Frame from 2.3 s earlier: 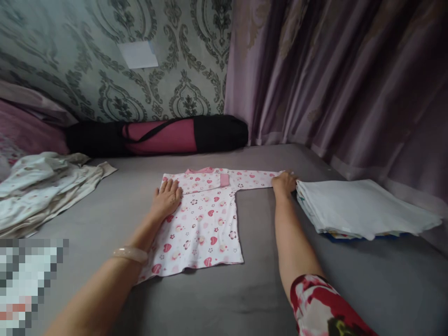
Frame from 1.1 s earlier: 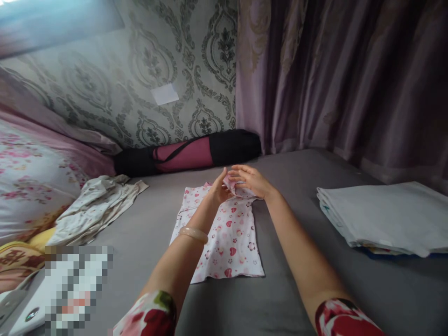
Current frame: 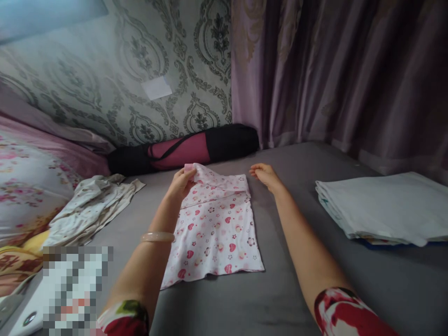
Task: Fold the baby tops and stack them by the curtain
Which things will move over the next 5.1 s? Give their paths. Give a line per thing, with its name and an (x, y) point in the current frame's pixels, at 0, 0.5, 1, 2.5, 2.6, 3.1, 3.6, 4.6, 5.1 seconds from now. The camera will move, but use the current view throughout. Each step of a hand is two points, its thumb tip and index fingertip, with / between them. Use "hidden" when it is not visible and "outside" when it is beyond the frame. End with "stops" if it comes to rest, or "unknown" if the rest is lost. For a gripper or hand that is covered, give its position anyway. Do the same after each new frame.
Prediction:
left hand: (199, 169)/(196, 168) (192, 185)/(189, 187) (186, 190)/(190, 186) (205, 191)/(200, 185) (203, 192)/(197, 185) (200, 192)/(197, 185) (206, 192)/(207, 183) (208, 193)/(208, 184) (208, 211)/(207, 197)
right hand: (256, 173)/(250, 168) (238, 179)/(234, 175) (232, 187)/(234, 178) (215, 193)/(216, 183) (218, 192)/(220, 182) (231, 185)/(235, 177) (217, 190)/(214, 183) (213, 192)/(212, 181) (214, 209)/(214, 195)

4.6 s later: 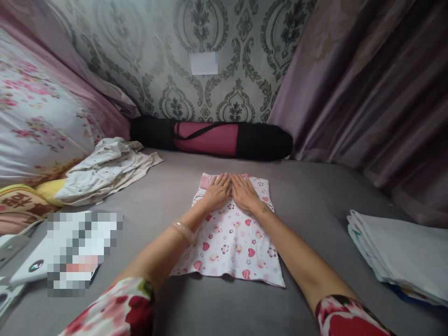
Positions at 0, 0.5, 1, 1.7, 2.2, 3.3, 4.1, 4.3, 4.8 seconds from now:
white baby top with pink hearts: (232, 223) (230, 220) (230, 223) (230, 232) (230, 231) (229, 231) (233, 234) (233, 226) (235, 212)
left hand: (229, 189)/(230, 179) (228, 208)/(227, 192) (232, 254)/(231, 228) (188, 283)/(191, 251) (169, 275)/(183, 258) (161, 268)/(175, 260) (179, 235)/(177, 232) (186, 215)/(185, 214) (191, 191)/(194, 189)
right hand: (235, 189)/(234, 178) (235, 207)/(236, 192) (238, 250)/(234, 225) (273, 293)/(261, 271) (278, 285)/(264, 271) (298, 283)/(276, 276) (304, 249)/(288, 242) (292, 225)/(282, 219) (279, 201)/(274, 195)

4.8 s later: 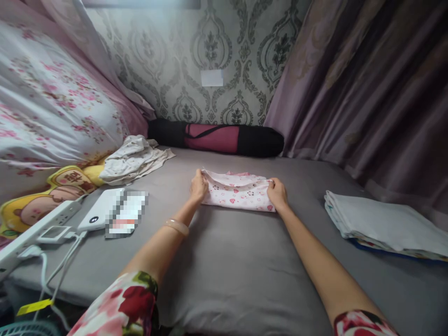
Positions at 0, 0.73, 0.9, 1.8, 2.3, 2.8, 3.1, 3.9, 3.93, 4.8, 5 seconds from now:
left hand: (202, 176)/(204, 175) (206, 171)/(204, 174) (205, 172)/(204, 178) (234, 188)/(232, 179) (233, 187)/(229, 178) (219, 182)/(216, 175) (217, 180)/(212, 173) (228, 183)/(222, 175) (228, 183)/(222, 176) (231, 183)/(228, 176) (230, 183)/(228, 177)
right hand: (271, 183)/(268, 180) (267, 178)/(267, 179) (267, 180)/(267, 182) (235, 189)/(233, 179) (239, 188)/(237, 180) (255, 186)/(256, 179) (259, 184)/(263, 178) (247, 185)/(250, 178) (247, 186)/(250, 178) (234, 184)/(235, 176) (234, 184)/(235, 177)

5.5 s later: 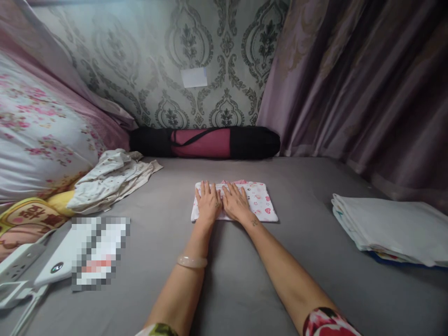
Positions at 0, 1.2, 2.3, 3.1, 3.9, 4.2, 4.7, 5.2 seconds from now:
white baby top with pink hearts: (234, 202) (232, 200) (235, 201) (234, 201) (234, 202) (234, 202) (238, 192) (240, 204)
left hand: (218, 192)/(214, 184) (222, 193)/(218, 184) (231, 198)/(226, 188) (220, 194)/(213, 186) (212, 190)/(214, 186) (211, 191)/(214, 187) (211, 181)/(207, 178) (201, 209)/(208, 209)
right hand: (224, 196)/(223, 186) (242, 188)/(244, 180) (240, 200)/(241, 189) (252, 196)/(254, 186) (257, 186)/(258, 179) (258, 185)/(255, 182) (266, 174)/(265, 171) (274, 215)/(267, 212)

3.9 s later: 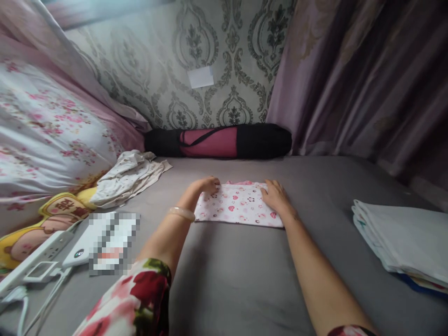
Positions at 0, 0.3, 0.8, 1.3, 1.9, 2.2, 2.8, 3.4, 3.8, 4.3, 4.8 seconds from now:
white baby top with pink hearts: (239, 203) (238, 203) (240, 194) (241, 207) (236, 210) stops
left hand: (216, 190)/(219, 186) (215, 191)/(219, 187) (212, 181)/(209, 179) (202, 209)/(209, 209) (230, 203)/(234, 194) (235, 206)/(236, 196) (221, 199)/(219, 192) (216, 196)/(213, 191) (221, 197)/(217, 190) (231, 204)/(228, 194) (231, 205)/(235, 199)
right hand: (263, 187)/(265, 180) (263, 187)/(261, 183) (270, 175)/(270, 172) (277, 220)/(269, 216) (248, 196)/(250, 187) (240, 206)/(242, 194) (255, 202)/(262, 193) (259, 200)/(264, 192) (253, 201)/(257, 191) (247, 204)/(250, 195) (240, 206)/(242, 196)

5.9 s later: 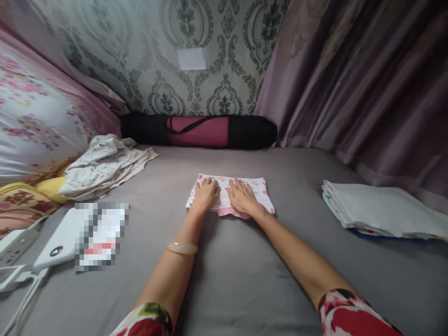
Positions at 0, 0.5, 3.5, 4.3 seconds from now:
white baby top with pink hearts: (230, 196) (229, 195) (377, 205) (375, 206)
left hand: (218, 188)/(217, 185) (202, 183)/(194, 185) (364, 211)/(349, 193) (327, 212)/(325, 208)
right hand: (230, 190)/(231, 182) (248, 189)/(248, 181) (439, 212)/(428, 203) (380, 196)/(377, 191)

